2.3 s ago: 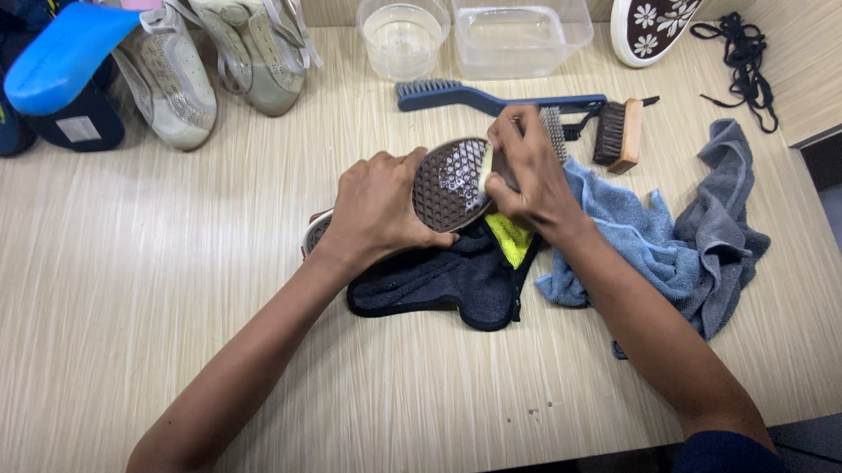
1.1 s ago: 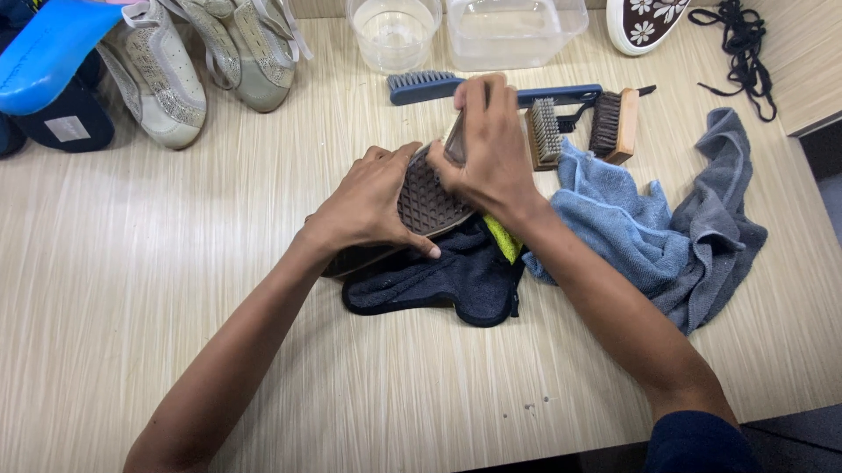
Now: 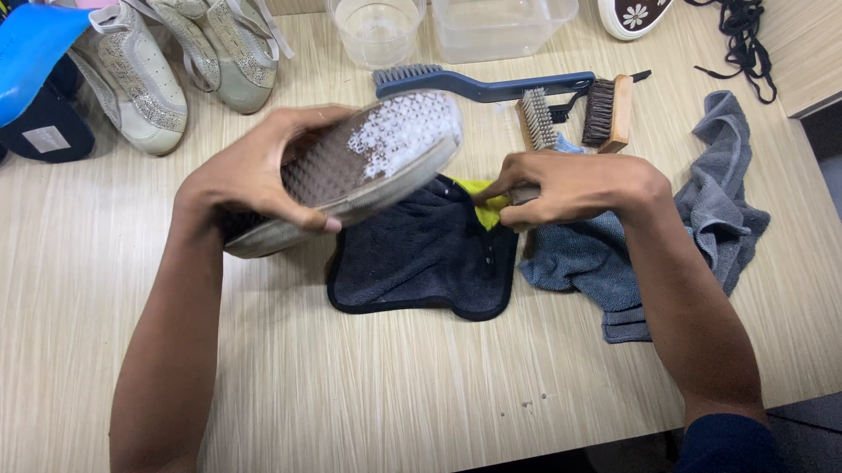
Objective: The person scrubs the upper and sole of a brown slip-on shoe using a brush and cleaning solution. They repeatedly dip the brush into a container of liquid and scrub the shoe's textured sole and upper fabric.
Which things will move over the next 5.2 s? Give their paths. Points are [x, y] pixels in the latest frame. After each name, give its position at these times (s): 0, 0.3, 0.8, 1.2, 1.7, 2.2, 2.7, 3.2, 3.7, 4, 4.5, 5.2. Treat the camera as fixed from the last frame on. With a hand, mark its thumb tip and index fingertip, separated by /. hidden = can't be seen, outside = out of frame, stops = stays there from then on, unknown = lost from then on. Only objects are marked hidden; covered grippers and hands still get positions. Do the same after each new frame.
brown slip-on shoe with textured sole: [339, 171] [372, 218] [363, 203] [383, 190] [393, 185] [399, 177] stops
dark wooden scrub brush with pale bristles: [524, 194] [529, 138] [521, 139] [467, 120] [473, 105] [465, 98] [449, 112] [443, 131] [451, 169] [443, 161] [463, 173] [463, 106]
dark navy cloth with yellow underside: [421, 247] [428, 224] [428, 212] [440, 220] stops
left hand: [343, 228]/[371, 122] [377, 266]/[407, 179] [370, 256]/[389, 153] [415, 237]/[398, 129] [432, 228]/[406, 129] [442, 223]/[415, 120] [441, 223]/[414, 127] [439, 225]/[415, 133] [441, 224]/[410, 131] [442, 230]/[410, 135] [434, 232]/[407, 132] [444, 226]/[407, 138]
right hand: [503, 215]/[476, 203] [502, 157]/[504, 93] [514, 118]/[494, 88] [443, 143]/[455, 107] [443, 125]/[455, 93] [440, 117]/[458, 91] [420, 119]/[446, 102] [429, 138]/[442, 107] [444, 174]/[448, 136] [436, 183]/[439, 148] [463, 175]/[464, 138] [431, 131]/[446, 104]

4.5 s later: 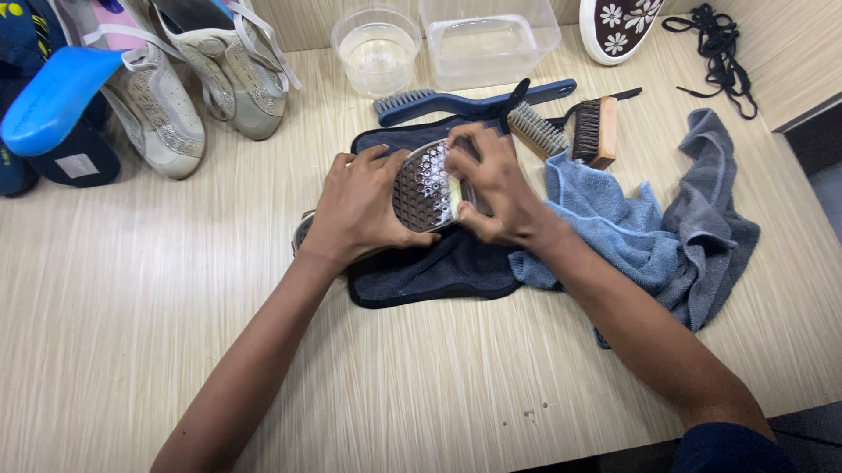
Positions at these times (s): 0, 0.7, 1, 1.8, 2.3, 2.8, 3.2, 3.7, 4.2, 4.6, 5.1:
brown slip-on shoe with textured sole: [400, 200] [404, 198] [401, 200] [403, 202] [409, 198] [409, 198] [392, 229] [398, 211] [394, 210] [387, 218] [400, 206]
dark wooden scrub brush with pale bristles: [462, 188] [460, 127] [424, 151] [441, 139] [450, 126] [447, 115] [421, 156] [430, 143] [436, 133] [401, 177] [436, 129]
left hand: [436, 245]/[409, 152] [446, 239]/[410, 157] [443, 239]/[409, 160] [445, 235]/[406, 160] [450, 234]/[414, 149] [451, 234]/[415, 151] [449, 231]/[415, 152] [426, 250]/[421, 146] [404, 137]/[418, 153] [401, 150]/[416, 151] [405, 142]/[417, 150]
right hand: [461, 189]/[462, 155] [431, 150]/[445, 125] [405, 171]/[419, 140] [410, 148]/[440, 126] [428, 147]/[443, 118] [420, 144]/[435, 110] [413, 166]/[423, 127] [412, 165]/[425, 129] [413, 161]/[426, 122] [392, 184]/[402, 145] [410, 153]/[429, 125]

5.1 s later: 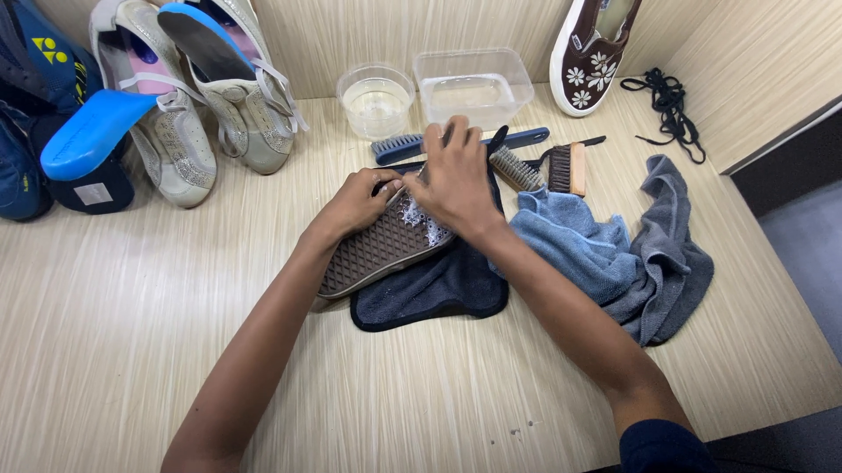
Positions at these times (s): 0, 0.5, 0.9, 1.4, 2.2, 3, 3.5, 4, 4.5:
dark wooden scrub brush with pale bristles: [428, 167] [459, 166] [449, 203] [447, 215] [437, 219] [450, 184] [472, 65] [458, 83] [456, 74]
left hand: [399, 179]/[409, 186] [410, 179]/[418, 189] [408, 183]/[424, 179] [409, 185]/[425, 179] [409, 186]/[397, 205] stops
right hand: [404, 187]/[421, 163] [436, 191]/[448, 165] [438, 210]/[444, 181] [438, 223]/[446, 193] [427, 230]/[434, 198] [440, 231]/[439, 144] [439, 59]/[498, 49] [433, 76]/[484, 35] [437, 57]/[488, 21]

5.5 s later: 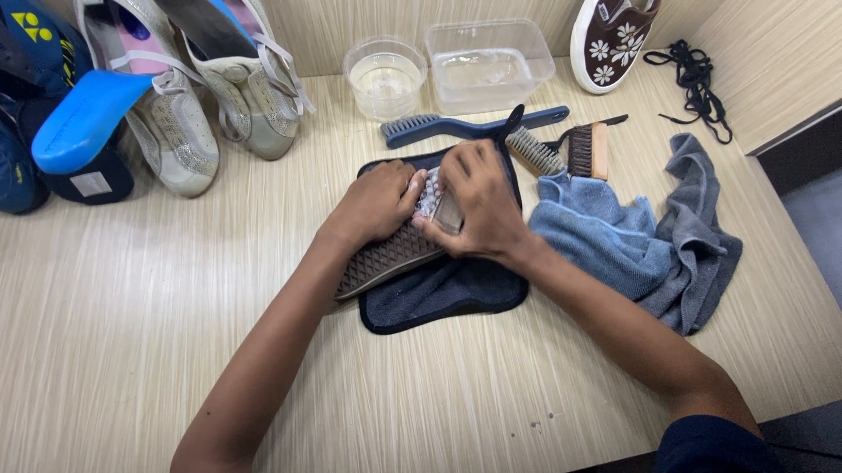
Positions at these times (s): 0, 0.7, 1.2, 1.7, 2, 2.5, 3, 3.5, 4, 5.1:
dark wooden scrub brush with pale bristles: [449, 209] [462, 180] [448, 203] [445, 245] [450, 234] [454, 209] [473, 161] [458, 188] [452, 209] [450, 186]
right hand: [423, 223]/[442, 196] [435, 190]/[451, 186] [421, 216]/[437, 201] [426, 239]/[437, 223] [433, 222]/[444, 209] [435, 213]/[448, 208] [448, 175]/[461, 173] [439, 195]/[450, 188] [438, 199]/[447, 190] [429, 193]/[439, 189]

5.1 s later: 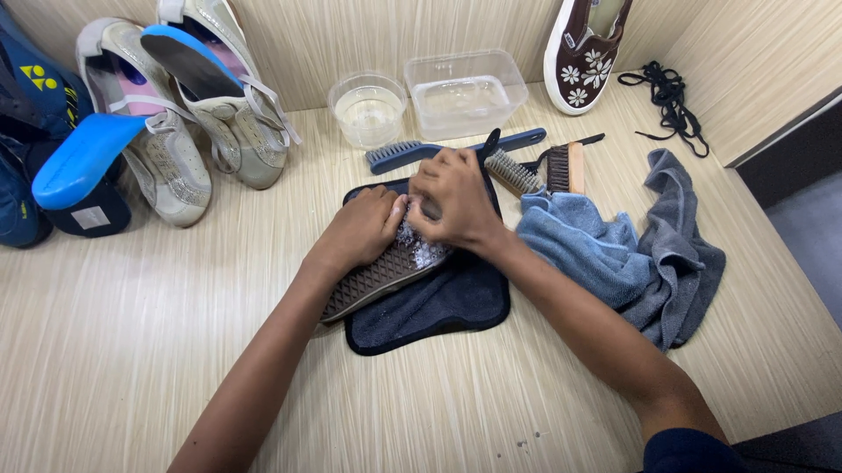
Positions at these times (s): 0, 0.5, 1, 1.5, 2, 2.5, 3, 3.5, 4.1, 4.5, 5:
dark wooden scrub brush with pale bristles: [432, 208] [462, 181] [435, 203] [419, 232] [420, 203] [449, 181] [451, 194] [443, 233] [441, 228] [443, 183] [435, 205]
left hand: [403, 200]/[395, 217] [408, 195]/[395, 217] [403, 197]/[393, 217] [398, 192]/[395, 218] [387, 184]/[394, 218] [398, 191]/[396, 217] stops
right hand: [411, 215]/[421, 211] [438, 190]/[447, 193] [411, 212]/[423, 206] [400, 228]/[411, 219] [398, 217]/[408, 205] [429, 201]/[441, 188] [433, 203]/[447, 193] [424, 224]/[438, 213] [422, 218]/[435, 207] [423, 197]/[436, 187] [416, 208]/[429, 194]

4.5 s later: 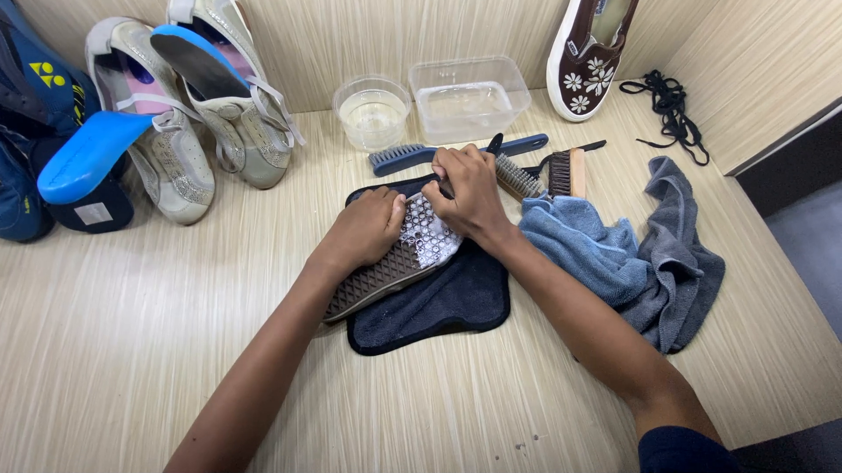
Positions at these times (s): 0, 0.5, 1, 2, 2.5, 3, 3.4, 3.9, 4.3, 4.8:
dark wooden scrub brush with pale bristles: [446, 187] [438, 208] [432, 225] [432, 186] [416, 231] [423, 216] [430, 213] [419, 218] [427, 194] [409, 238]
left hand: [403, 196]/[397, 219] [404, 197]/[399, 217] [402, 194]/[399, 217] [383, 174]/[403, 213] [386, 172]/[402, 218] [399, 178]/[402, 219] [402, 184]/[399, 220] [401, 186]/[395, 220] [387, 174]/[401, 223] [392, 172]/[406, 221]
right hand: [426, 200]/[438, 190] [419, 211]/[432, 197] [417, 217]/[427, 204] [411, 192]/[431, 184] [399, 227]/[413, 215] [405, 225]/[419, 215] [410, 217]/[423, 202] [399, 221]/[414, 209] [404, 200]/[426, 184] [389, 241]/[407, 218]

